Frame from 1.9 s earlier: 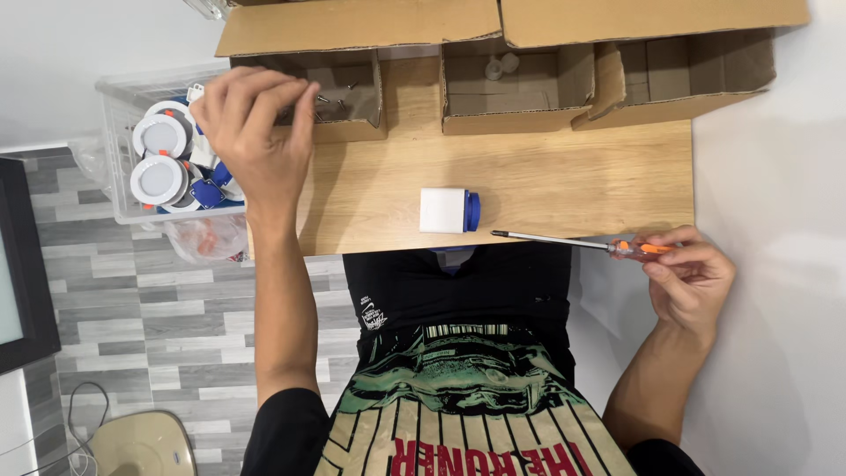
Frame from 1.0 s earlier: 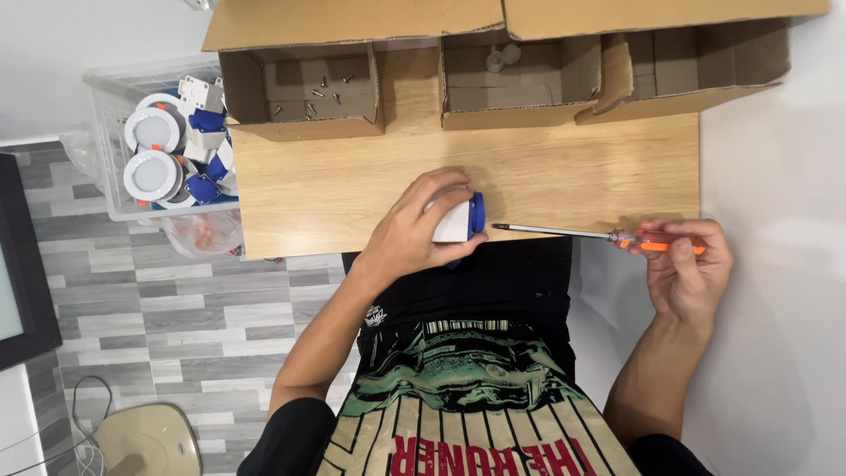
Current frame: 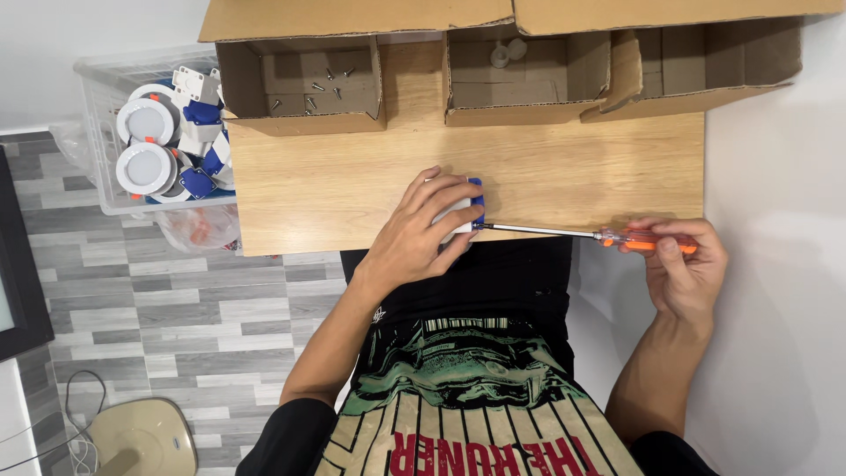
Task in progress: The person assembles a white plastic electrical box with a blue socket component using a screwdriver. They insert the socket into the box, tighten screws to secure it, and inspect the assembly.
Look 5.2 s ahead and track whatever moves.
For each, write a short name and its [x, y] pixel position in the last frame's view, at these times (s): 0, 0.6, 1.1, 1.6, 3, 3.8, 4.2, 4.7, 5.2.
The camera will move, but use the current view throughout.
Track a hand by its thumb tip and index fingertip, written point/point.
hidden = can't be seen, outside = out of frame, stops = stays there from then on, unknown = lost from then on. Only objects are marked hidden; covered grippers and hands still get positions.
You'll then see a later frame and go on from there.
orange-handled screwdriver: [594, 234] [592, 233] [586, 235] [583, 236] [583, 237] [584, 233] [593, 228] [607, 247] [632, 255]
white plastic electrical box: [455, 213] [453, 211] [452, 213] [452, 213] [454, 210] [453, 211] [454, 213] [452, 217] [452, 246]
blue and black socket: [477, 206] [481, 203] [479, 204] [479, 203] [478, 202] [478, 205] [479, 204] [478, 209] [477, 233]
left hand: [474, 229]/[479, 211] [472, 229]/[485, 212] [472, 228]/[485, 212] [470, 226]/[484, 213] [471, 227]/[478, 216] [472, 226]/[477, 220] [475, 225]/[477, 221] [479, 225]/[477, 228] [446, 210]/[446, 214]
right hand: [663, 238]/[658, 233] [661, 234]/[657, 229] [642, 238]/[634, 228] [648, 237]/[631, 219] [649, 230]/[635, 213] [642, 219]/[631, 223] [636, 244]/[657, 236] [655, 257]/[665, 255] [675, 261]/[691, 265]

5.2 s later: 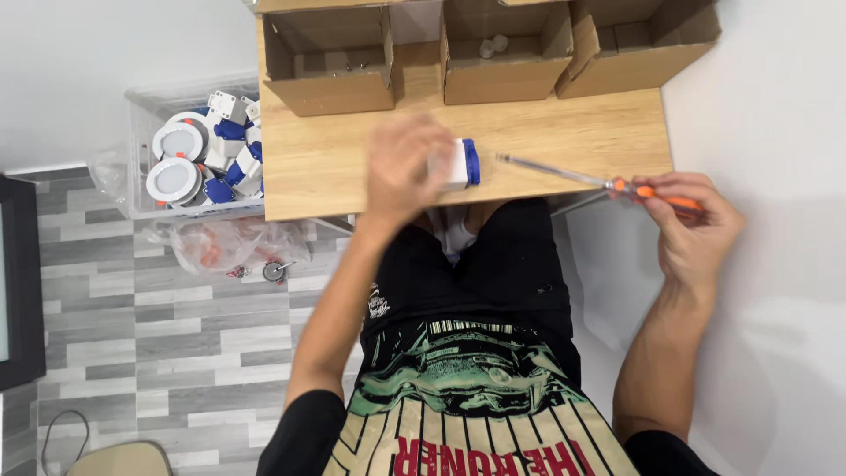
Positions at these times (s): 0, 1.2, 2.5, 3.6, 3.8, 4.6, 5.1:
orange-handled screwdriver: [605, 184] [535, 127] [583, 117] stops
white plastic electrical box: [451, 165] [458, 160] [426, 132] [419, 128] stops
blue and black socket: [472, 161] [476, 159] [481, 149] [504, 144] [508, 142] [493, 182] [444, 206]
black rubber gasket: hidden hidden hidden [579, 66] [587, 59] [619, 35] [619, 35]
left hand: [445, 146]/[445, 150] [467, 143]/[461, 132] [431, 121]/[434, 114] [573, 20]/[568, 22] outside [499, 202]/[468, 158] [463, 225]/[442, 182]
right hand: [645, 195]/[658, 194] [557, 144]/[561, 136] [472, 175]/[480, 123] [490, 170]/[527, 117] [489, 170]/[529, 119] [471, 209]/[517, 160] [510, 148]/[521, 114]

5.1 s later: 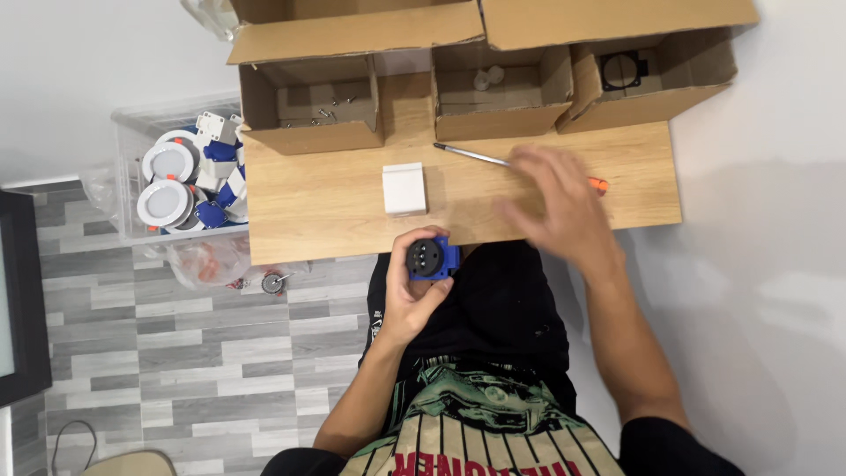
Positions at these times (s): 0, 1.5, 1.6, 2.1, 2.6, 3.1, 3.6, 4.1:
orange-handled screwdriver: [509, 164] [531, 273] [531, 273] [529, 276] [534, 281] [530, 286] stops
left hand: [452, 278]/[429, 233] [454, 269]/[446, 247] stops
right hand: [500, 199]/[512, 165] [518, 267]/[497, 268] [517, 265]/[495, 266] [517, 273]/[496, 272] [524, 278]/[500, 276] [517, 280]/[495, 280] stops

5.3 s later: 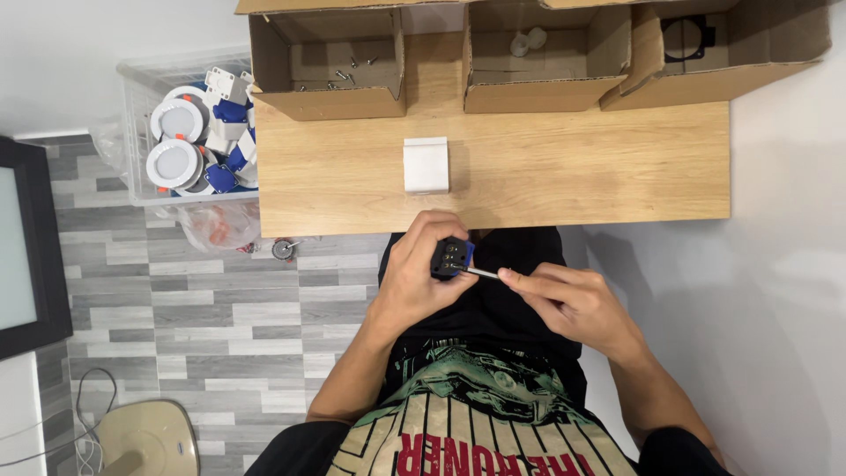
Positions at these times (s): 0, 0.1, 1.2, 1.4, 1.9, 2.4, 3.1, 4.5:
orange-handled screwdriver: [529, 283] [531, 283] [568, 151] [560, 151] stops
blue and black socket: [452, 258] [452, 258] outside outside outside outside outside outside
left hand: [466, 253]/[467, 236] [467, 253]/[466, 236] outside outside outside outside outside outside
right hand: [521, 284]/[499, 276] [523, 282]/[500, 275] [527, 161]/[527, 140] [576, 92]/[585, 70] outside outside outside outside

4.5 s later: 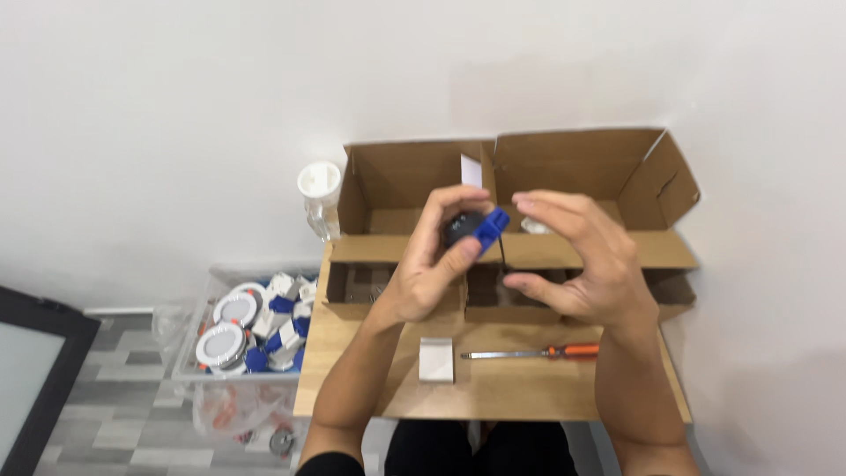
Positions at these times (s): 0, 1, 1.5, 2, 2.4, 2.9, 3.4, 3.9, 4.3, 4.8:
white plastic electrical box: [436, 360] [436, 360] [436, 360] [436, 360] [436, 360] [436, 360] [436, 360] [436, 360] [432, 361] [429, 335]
blue and black socket: [477, 231] [490, 238] [486, 241] [489, 243] [483, 243] [484, 234] [479, 242] [411, 196] [389, 209] hidden
left hand: [473, 243]/[482, 195] [517, 271]/[492, 215] [483, 254]/[484, 196] [488, 274]/[487, 221] [483, 292]/[473, 194] [487, 266]/[482, 210] [500, 294]/[482, 198] [432, 200]/[427, 173] [392, 223]/[390, 201] [420, 189]/[412, 169]
right hand: [503, 279]/[524, 207] [511, 243]/[510, 221] [520, 243]/[513, 247] [511, 253]/[513, 214] [512, 251]/[510, 243] [520, 266]/[520, 197] [498, 259]/[504, 242] [471, 312]/[459, 281] [435, 405]/[421, 351] [441, 358]/[403, 315]

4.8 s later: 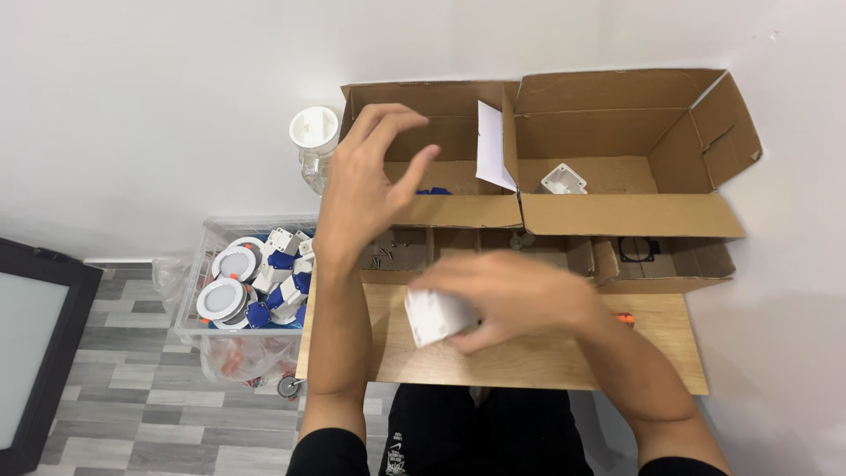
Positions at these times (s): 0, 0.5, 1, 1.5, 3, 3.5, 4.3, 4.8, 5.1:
white plastic electrical box: [440, 315] [540, 230] [545, 210] [551, 215] [540, 208] [512, 199] [543, 215] stops
left hand: [434, 145]/[425, 121] [497, 240]/[520, 149] [528, 250]/[514, 166] [541, 252]/[527, 222] [522, 243]/[528, 198] [500, 227]/[497, 170] [527, 242]/[505, 179] [532, 247]/[508, 207] [531, 250]/[507, 211]
right hand: [453, 339]/[411, 291] [531, 292]/[597, 181] [561, 297]/[595, 171] [566, 245]/[569, 164] [566, 281]/[595, 166] [531, 240]/[565, 139] [561, 252]/[552, 151] [559, 250]/[550, 148] [597, 246]/[555, 138]

